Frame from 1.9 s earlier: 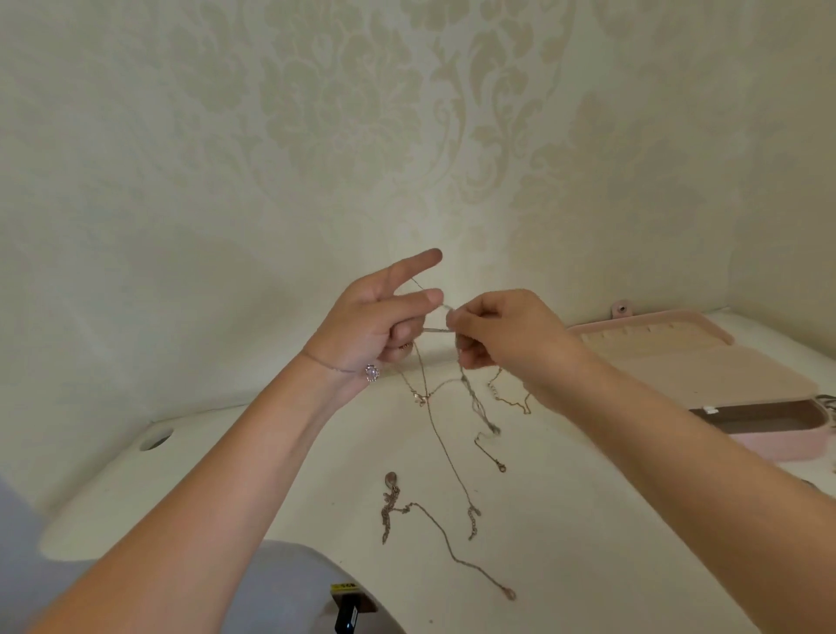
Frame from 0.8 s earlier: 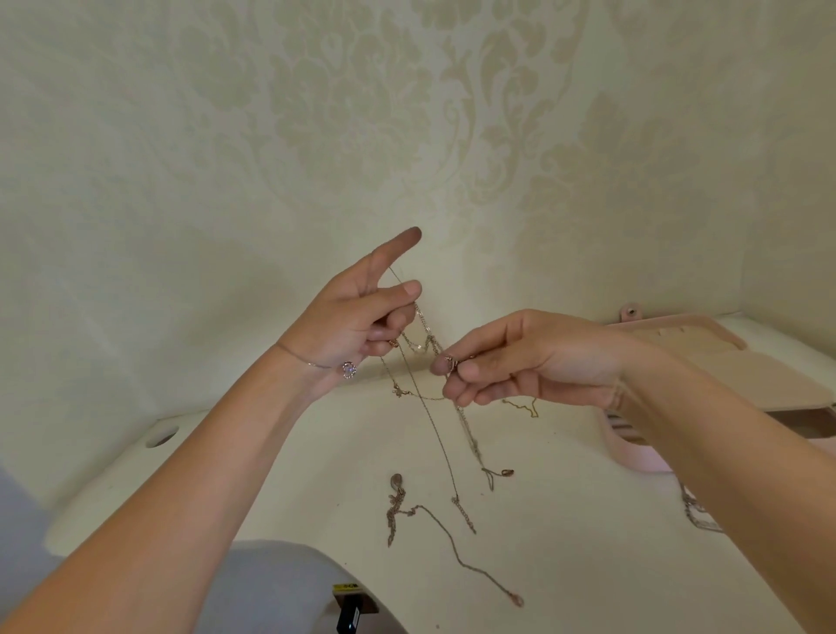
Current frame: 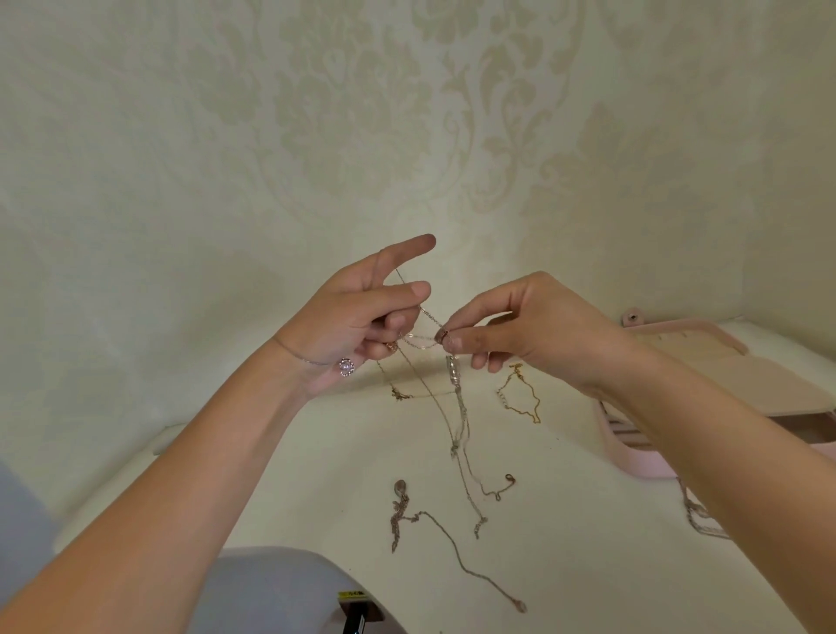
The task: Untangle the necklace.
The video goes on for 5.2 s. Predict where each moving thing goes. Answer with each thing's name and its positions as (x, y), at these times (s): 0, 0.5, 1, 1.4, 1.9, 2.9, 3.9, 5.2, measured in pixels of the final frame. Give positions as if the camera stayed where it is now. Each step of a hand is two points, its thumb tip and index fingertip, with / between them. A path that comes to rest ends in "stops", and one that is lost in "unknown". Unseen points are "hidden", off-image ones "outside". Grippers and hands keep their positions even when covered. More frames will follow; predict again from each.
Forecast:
thin gold chain necklace: (415, 373) (409, 376) (406, 378) (399, 376) (397, 378) (361, 374) (410, 381) (385, 362)
silver necklace with rectangular pendant: (453, 373) (450, 367) (449, 367) (440, 368) (431, 359) (415, 312) (446, 393) (465, 307)
left hand: (437, 297)/(441, 242) (423, 296)/(444, 243) (438, 317)/(436, 229) (444, 324)/(431, 235) (434, 315)/(431, 253) (370, 282)/(371, 254) (440, 299)/(430, 256) (387, 276)/(403, 249)
right hand: (443, 350)/(440, 343) (439, 333)/(433, 329) (440, 328)/(440, 324) (431, 333)/(442, 323) (423, 328)/(430, 316) (480, 284)/(477, 271) (432, 353)/(428, 353) (530, 289)/(529, 300)

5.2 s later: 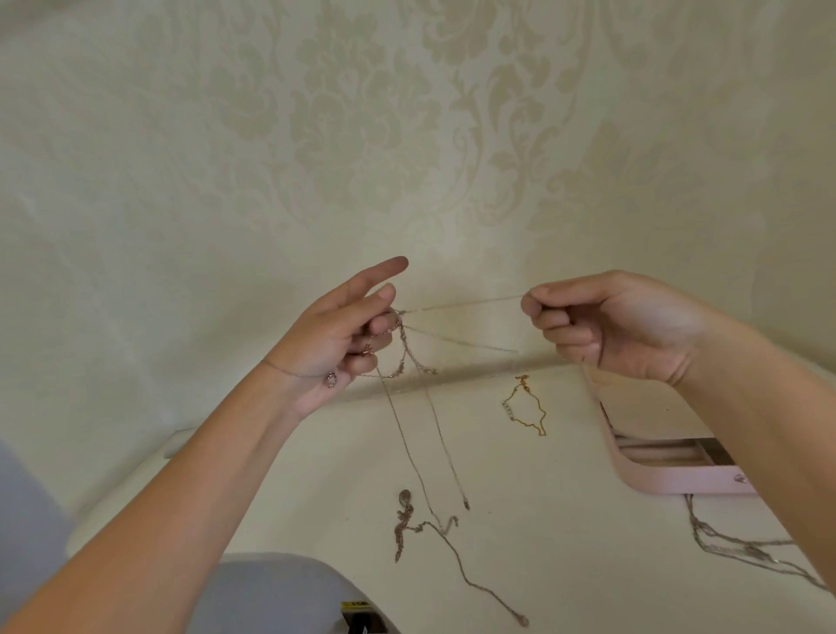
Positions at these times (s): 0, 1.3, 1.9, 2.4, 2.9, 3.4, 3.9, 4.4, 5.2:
thin gold chain necklace: (392, 373) (425, 380) (427, 377) (431, 374) (434, 372) (433, 396) (427, 387) (430, 392) (422, 462)
silver necklace with rectangular pendant: (470, 320) (486, 409) (567, 425) (528, 424) (550, 406) (513, 412) (502, 399) (504, 381) (472, 408)
left hand: (395, 289)/(411, 262) (435, 320)/(465, 260) (443, 355)/(463, 276) (441, 342)/(438, 299) (440, 334)/(433, 296) (451, 349)/(425, 292) (429, 368)/(426, 314) (414, 374)/(442, 319) (459, 384)/(420, 395)
right hand: (535, 304)/(534, 314) (431, 354)/(422, 360) (453, 345)/(456, 353) (457, 337)/(462, 347) (461, 335)/(464, 343) (451, 349)/(458, 356) (467, 326)/(472, 330) (482, 311)/(488, 319) (446, 360)/(465, 370)

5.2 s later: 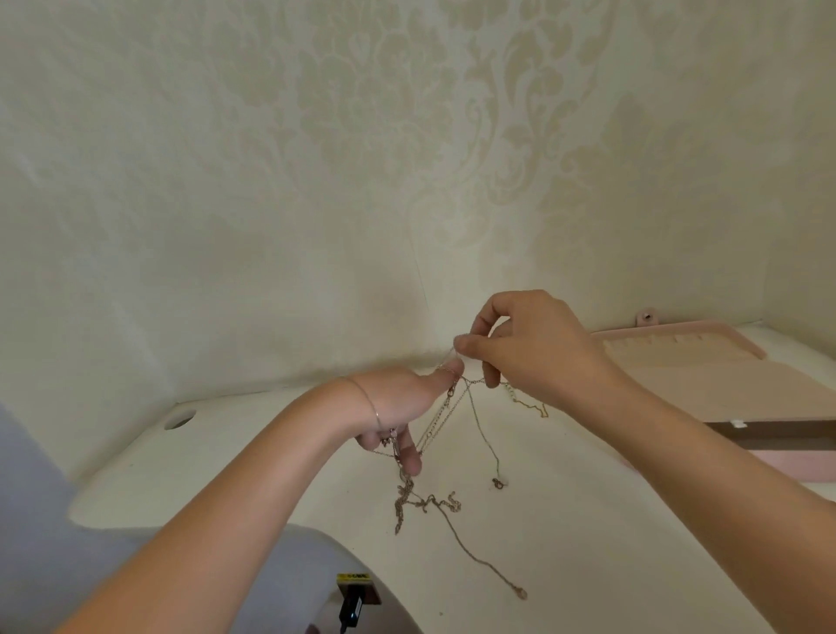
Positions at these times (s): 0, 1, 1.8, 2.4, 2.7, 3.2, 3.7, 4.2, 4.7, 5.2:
thin gold chain necklace: (425, 438) (419, 386) (386, 384) (381, 375) (404, 386) (427, 390) (424, 393) (416, 389) (399, 383) (396, 388)
silver necklace with rectangular pendant: (477, 386) (467, 349) (476, 305) (480, 329) (516, 434) (515, 448) (516, 444) (515, 448) (517, 447) (545, 409)
left hand: (465, 361)/(423, 373) (450, 418)/(422, 288) (403, 355)/(385, 288) (386, 327)/(371, 288) (425, 341)/(404, 284) (458, 345)/(434, 278) (454, 357)/(445, 305) (438, 354)/(438, 307) (429, 353)/(427, 306) (435, 354)/(431, 294)
right hand: (453, 336)/(473, 347) (474, 292)/(469, 357) (539, 255)/(511, 307) (573, 271)/(539, 278) (571, 438)/(577, 442) (450, 372)/(445, 376) (466, 328)/(463, 344) (462, 322)/(471, 327) (455, 366)/(468, 367) (522, 253)/(528, 320)

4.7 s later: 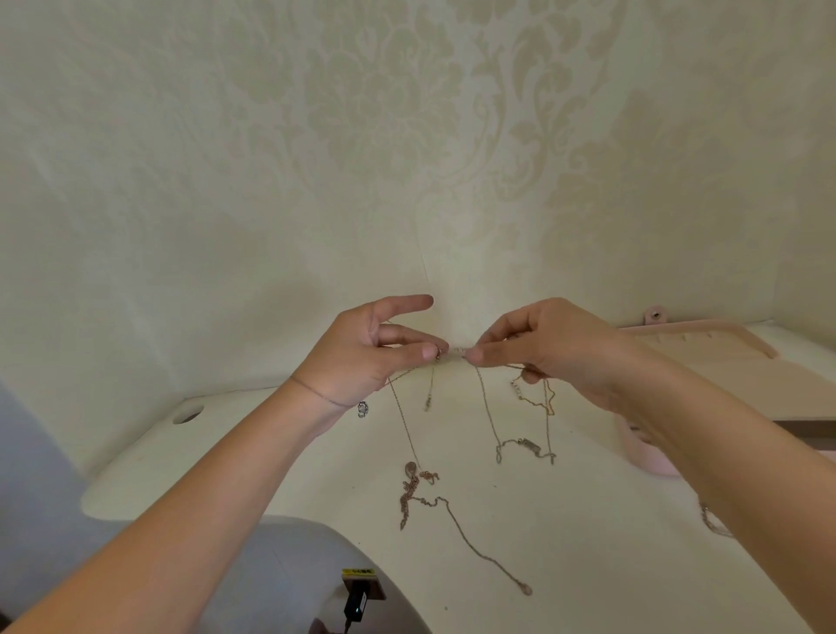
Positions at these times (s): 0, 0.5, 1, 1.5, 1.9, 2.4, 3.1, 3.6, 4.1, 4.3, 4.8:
thin gold chain necklace: (405, 379) (402, 385) (394, 383) (416, 386) (421, 374) (422, 365) (422, 369) (417, 364) (415, 372) (424, 374) (403, 369)
silver necklace with rectangular pendant: (522, 444) (552, 406) (534, 335) (495, 469) (498, 468) (500, 465) (515, 468) (512, 478) (512, 481) (500, 481) (497, 481)
left hand: (435, 349)/(434, 302) (441, 351)/(437, 290) (421, 337)/(419, 282) (446, 352)/(450, 289) (455, 343)/(444, 286) (428, 315)/(451, 277) (434, 333)/(461, 286) (429, 313)/(460, 287) (441, 316)/(448, 327) (441, 312)/(442, 329) (448, 318)/(450, 312)
right hand: (461, 363)/(474, 363) (529, 250)/(535, 317) (582, 228)/(578, 306) (462, 414)/(442, 387) (437, 343)/(439, 341) (454, 331)/(465, 316) (440, 341)/(432, 333) (443, 324)/(447, 331) (433, 331)/(447, 333) (438, 329)/(447, 324) (438, 326)/(450, 334)

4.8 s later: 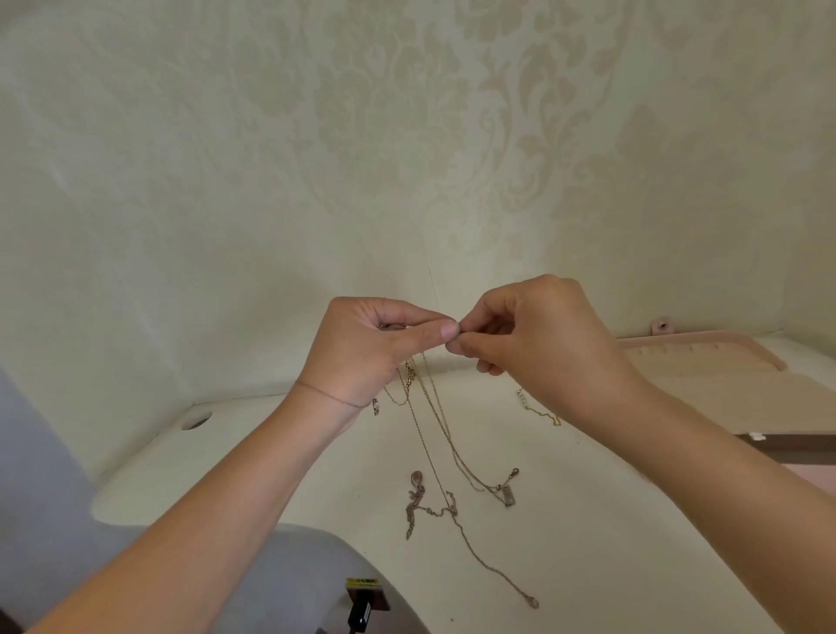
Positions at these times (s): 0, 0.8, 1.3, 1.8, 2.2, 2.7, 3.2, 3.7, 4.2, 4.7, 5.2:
thin gold chain necklace: (410, 379) (419, 390) (417, 380) (413, 371) (417, 371) (426, 386) (381, 406) (391, 412) (403, 402) (416, 414) (461, 373)
silver necklace with rectangular pendant: (503, 493) (500, 501) (497, 503) (505, 501) (514, 505) (514, 511) (506, 498) (567, 449) stops
left hand: (455, 329)/(456, 324) (456, 305)/(461, 314) (449, 305)/(453, 312) (438, 296)/(440, 305) (448, 285)/(461, 302) (430, 295)/(468, 292) (384, 302)/(415, 280) (395, 298)/(436, 287) (388, 305)/(424, 309) (335, 304)/(380, 332) (289, 322)/(328, 334)
right hand: (445, 337)/(457, 345) (460, 317)/(449, 332) (450, 319)/(437, 333) (462, 304)/(444, 327) (426, 355)/(414, 345) (427, 365)/(417, 353) (499, 334)/(497, 356) (513, 386)/(516, 393) (440, 396)/(432, 407) (517, 364)/(507, 374) (586, 368)/(588, 388)

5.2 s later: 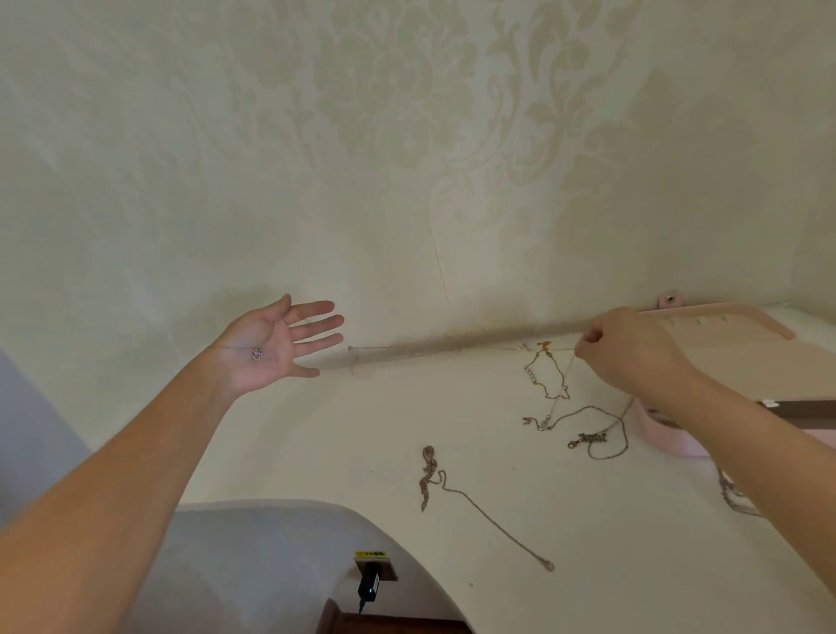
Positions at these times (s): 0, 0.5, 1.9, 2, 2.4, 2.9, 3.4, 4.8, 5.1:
thin gold chain necklace: (470, 349) (480, 395) (452, 322) (451, 324) (440, 320) (457, 314) (457, 293) (526, 283) (464, 359)
left hand: (294, 300)/(335, 312) (358, 317)/(378, 346) (280, 190)/(386, 183) (299, 208)/(380, 186) (423, 321)/(399, 162) (472, 331)/(396, 171) (459, 311)/(407, 182) (424, 282)/(432, 229) (417, 236)/(499, 279)
right hand: (595, 342)/(597, 361) (618, 361)/(617, 365) (473, 337)/(456, 349) (473, 333)/(453, 350) (445, 330)/(433, 349) (450, 294)/(438, 316) (456, 283)/(446, 301) (523, 254)/(516, 272) (458, 379)/(453, 371)

